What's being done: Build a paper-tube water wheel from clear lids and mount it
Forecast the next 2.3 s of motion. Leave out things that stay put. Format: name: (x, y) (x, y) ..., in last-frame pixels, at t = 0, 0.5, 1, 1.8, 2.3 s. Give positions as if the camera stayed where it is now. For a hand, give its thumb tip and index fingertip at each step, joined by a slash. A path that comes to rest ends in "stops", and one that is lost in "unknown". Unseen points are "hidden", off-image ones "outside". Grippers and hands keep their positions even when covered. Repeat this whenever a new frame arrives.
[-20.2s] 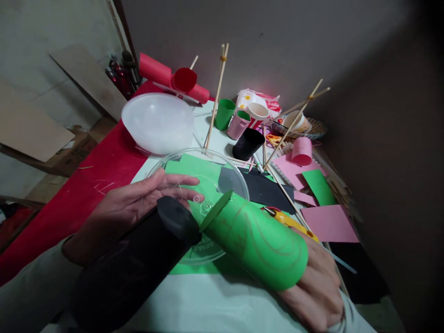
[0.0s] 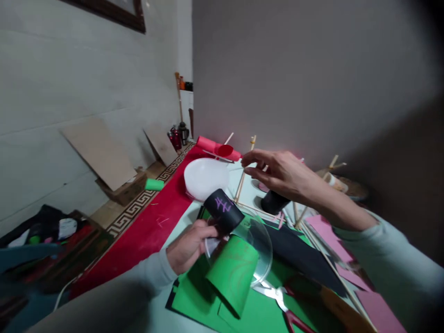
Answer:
left hand: (226, 234)/(228, 226) (224, 226)/(225, 230) (225, 225)/(224, 228) (216, 233)/(219, 225) (216, 230)/(221, 224)
right hand: (248, 172)/(244, 170) (292, 218)/(285, 209) unknown

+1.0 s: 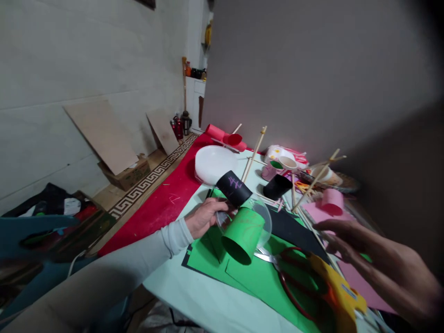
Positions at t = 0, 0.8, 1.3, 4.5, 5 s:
short black paper tube: (277, 188) (277, 188) (277, 188) (312, 187) (306, 205)
left hand: (234, 203)/(234, 206) (227, 210)/(230, 203) (227, 207)/(230, 203) unknown

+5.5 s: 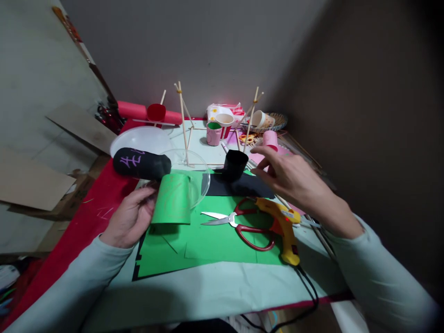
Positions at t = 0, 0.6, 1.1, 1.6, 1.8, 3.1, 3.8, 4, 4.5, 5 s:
clear lid with black and green paper tubes attached: (172, 180) (179, 186) (184, 188) (184, 191) (185, 192) (182, 195) (181, 192) (180, 192) (182, 197) (182, 199)
yellow hot glue gun: (282, 220) (282, 220) (282, 220) (282, 220) (282, 220) (321, 212) (329, 174) (292, 181) (259, 199) (263, 208)
left hand: (162, 189)/(159, 183) (174, 194)/(173, 185) (177, 198)/(173, 190) (178, 200)/(174, 193) (178, 199)/(176, 191) (165, 198)/(164, 187) (163, 196)/(162, 186) (163, 194)/(165, 183) (167, 195)/(167, 183) (169, 191)/(168, 187)
right hand: (256, 170)/(250, 157) (217, 212)/(186, 186) (227, 219)/(191, 199) (226, 227)/(193, 204) (227, 231)/(194, 205) (310, 232)/(326, 226) (318, 198)/(299, 189) (288, 206)/(272, 199) (246, 212)/(251, 230) (253, 218)/(254, 232)

